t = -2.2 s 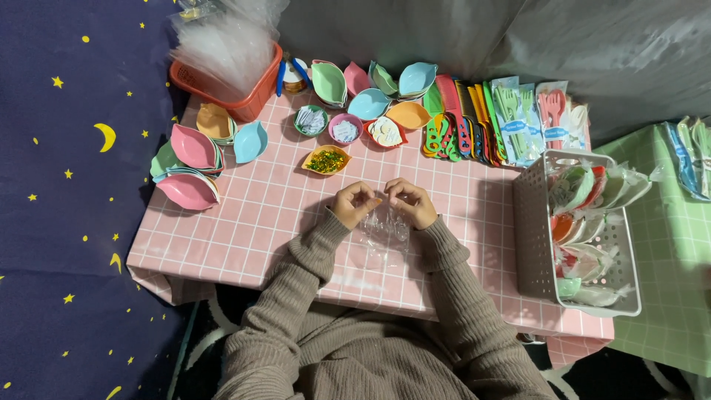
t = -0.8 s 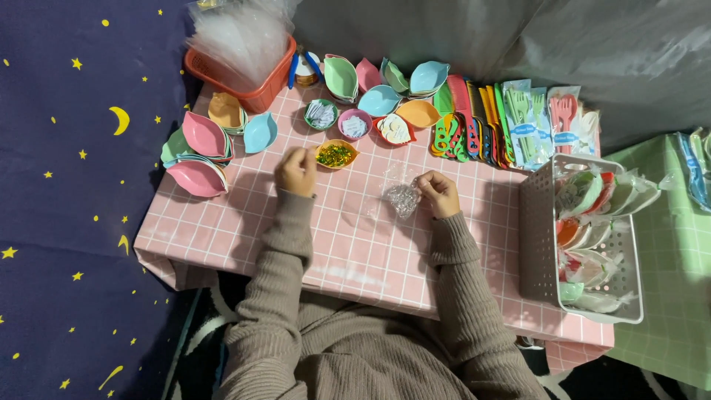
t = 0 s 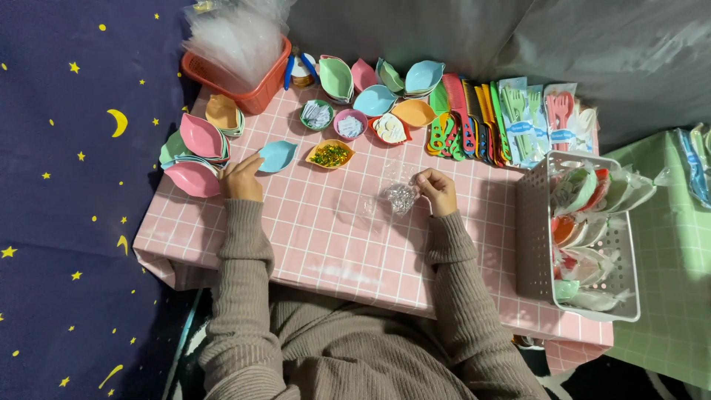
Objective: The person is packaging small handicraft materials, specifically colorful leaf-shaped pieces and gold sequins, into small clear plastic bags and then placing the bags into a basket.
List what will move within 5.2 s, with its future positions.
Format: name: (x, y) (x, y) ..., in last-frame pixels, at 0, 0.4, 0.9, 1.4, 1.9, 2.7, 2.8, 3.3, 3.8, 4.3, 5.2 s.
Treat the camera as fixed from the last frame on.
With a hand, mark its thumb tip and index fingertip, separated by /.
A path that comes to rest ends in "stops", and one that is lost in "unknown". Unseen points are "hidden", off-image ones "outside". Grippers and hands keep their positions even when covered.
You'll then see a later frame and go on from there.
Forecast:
small clear plastic bag: (384, 199) (382, 200) (383, 200) (384, 200) (391, 213) (386, 219) (386, 219) (387, 220) (391, 214) (402, 216) (410, 219)
light blue leaf-shaped dish: (276, 157) (275, 156) (277, 155) (275, 163) (269, 167) (389, 157) (388, 161) (387, 163) (391, 169) (396, 170) (411, 174)
left hand: (250, 166)/(262, 161) (248, 161)/(237, 148) (290, 169)/(271, 140) (253, 171)/(229, 143) (252, 166)/(246, 161) (371, 138)/(383, 122) (372, 142)/(384, 124) (371, 146)/(383, 128) (377, 150)/(390, 132) (387, 155)/(393, 138) (402, 174)/(400, 159)
right hand: (417, 173)/(414, 181) (413, 175)/(411, 183) (413, 174)/(412, 182) (411, 175)/(411, 181) (414, 179)/(416, 192) (399, 196)/(402, 199) (399, 195)/(402, 198) (395, 195)/(398, 195) (398, 183)/(404, 183) (409, 177)/(413, 160) (427, 172)/(430, 167)

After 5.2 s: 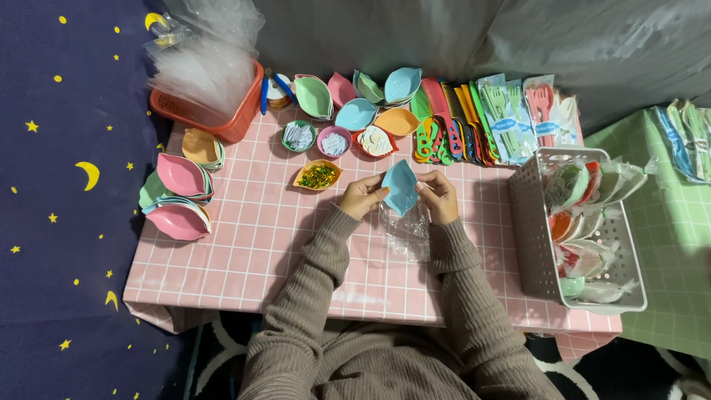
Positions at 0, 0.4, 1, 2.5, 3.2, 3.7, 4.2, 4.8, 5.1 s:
small clear plastic bag: (404, 232) (399, 232) (376, 241) (377, 237) (376, 235) (377, 235) (376, 237) (377, 234) (373, 226)
light blue leaf-shaped dish: (400, 188) (395, 192) (376, 203) (374, 199) (373, 201) (374, 202) (373, 201) (371, 201) (376, 196)
white heart-shaped paper tag: hidden hidden hidden (391, 130) (370, 185) (371, 196) (372, 203) (372, 206) (377, 201)
left hand: (390, 188)/(386, 172) (388, 194)/(383, 172) (367, 206)/(361, 185) (364, 201)/(360, 183) (366, 202)/(360, 181) (368, 204)/(362, 181) (366, 201)/(361, 181) (362, 198)/(360, 184) (367, 182)/(366, 173)
right hand: (416, 183)/(418, 178) (410, 185)/(410, 179) (390, 146)/(388, 142) (393, 122)/(390, 108) (374, 180)/(375, 177) (377, 189)/(379, 187) (373, 190)/(372, 187) (380, 195)/(374, 174) (384, 188)/(380, 168)

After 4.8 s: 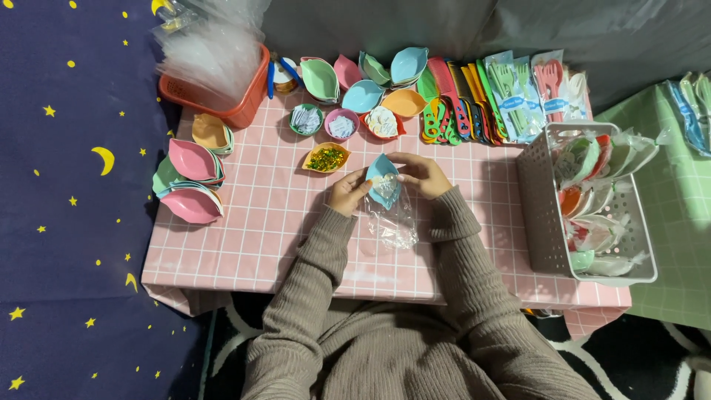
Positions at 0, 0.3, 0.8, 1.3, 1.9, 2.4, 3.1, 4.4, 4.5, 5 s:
small clear plastic bag: (390, 214) (386, 207) (398, 190) (397, 194) (395, 196) (393, 196) (390, 193) (398, 186) (397, 186) (401, 173)
light blue leaf-shaped dish: (383, 182) (389, 177) (399, 163) (399, 174) (398, 181) (396, 194) (393, 195) (398, 188) (396, 188) (401, 177)
white heart-shaped paper tag: (384, 187) (390, 182) (399, 168) (400, 179) (397, 185) (395, 199) (393, 198) (397, 191) (395, 190) (399, 180)
left hand: (374, 179)/(371, 166) (379, 163)/(378, 155) (388, 148)/(387, 144) (392, 152)/(386, 157) (389, 150)/(385, 159) (391, 151)/(386, 156) (390, 148)/(383, 151) (403, 165)/(398, 152) (401, 164)/(394, 150) (400, 158)/(390, 147)
right hand: (393, 175)/(386, 154) (397, 168)/(392, 148) (410, 154)/(412, 141) (410, 163)/(404, 135) (410, 158)/(401, 144) (399, 163)/(398, 163) (402, 168)/(403, 163) (411, 155)/(417, 148) (417, 152)/(423, 142) (404, 156)/(410, 137)

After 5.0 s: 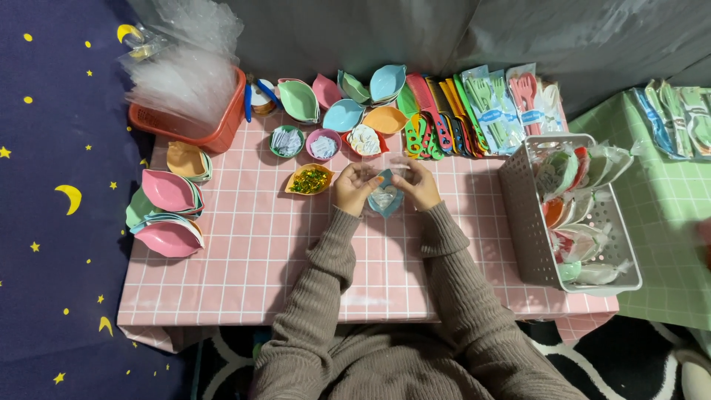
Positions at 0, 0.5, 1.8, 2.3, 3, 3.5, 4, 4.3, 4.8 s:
small clear plastic bag: (384, 191) (390, 190) (369, 179) (363, 173) (352, 170) (361, 172) (387, 194) (386, 197) (382, 201)
light blue leaf-shaped dish: (386, 196) (390, 193) (373, 179) (367, 172) (359, 168) (367, 171) (387, 198) (386, 202) (382, 207)
white heart-shaped paper tag: (383, 199) (387, 197) (376, 183) (373, 174) (368, 168) (374, 174) (387, 202) hidden hidden
left hand: (383, 177)/(372, 165) (372, 167)/(365, 160) (359, 162)/(358, 161) (346, 163)/(347, 170) (333, 159)/(333, 158) (343, 160)/(345, 162) (386, 176)/(388, 169) (390, 179)/(387, 176) (386, 181)/(388, 179)
right hand: (387, 175)/(391, 155) (386, 176)/(391, 165) (392, 178)/(388, 161) (394, 175)/(392, 178) (365, 192)/(369, 187) (388, 198)/(389, 166) (395, 166)/(387, 167) (396, 168)/(385, 170) (390, 179)/(380, 176)

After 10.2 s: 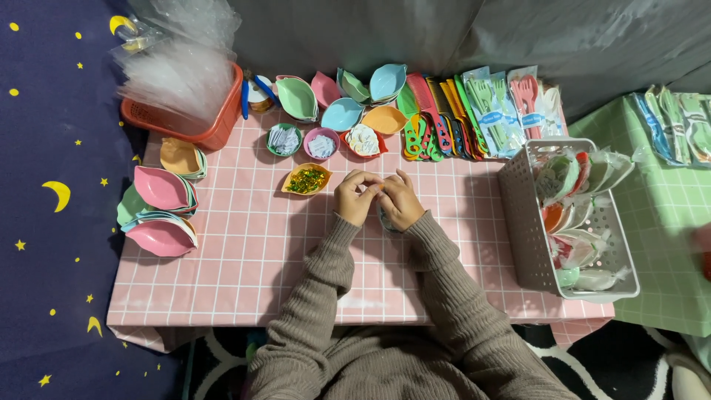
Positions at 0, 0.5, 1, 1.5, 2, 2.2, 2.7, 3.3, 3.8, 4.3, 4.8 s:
small clear plastic bag: (386, 217) (386, 216) (397, 202) stops
light blue leaf-shaped dish: (387, 220) (387, 219) (398, 204) stops
left hand: (381, 185)/(382, 182) (381, 188)/(382, 172) (308, 176)/(309, 172) (319, 175)/(318, 169) (318, 167)/(316, 166) (314, 167)/(313, 163) (301, 172)/(303, 170) (301, 174)/(302, 164) (303, 178)/(304, 173) (310, 182)/(310, 180) (300, 176)/(303, 173)
right hand: (378, 193)/(374, 194) (381, 188)/(375, 189) (403, 173)/(391, 177) (398, 175)/(390, 179) stops

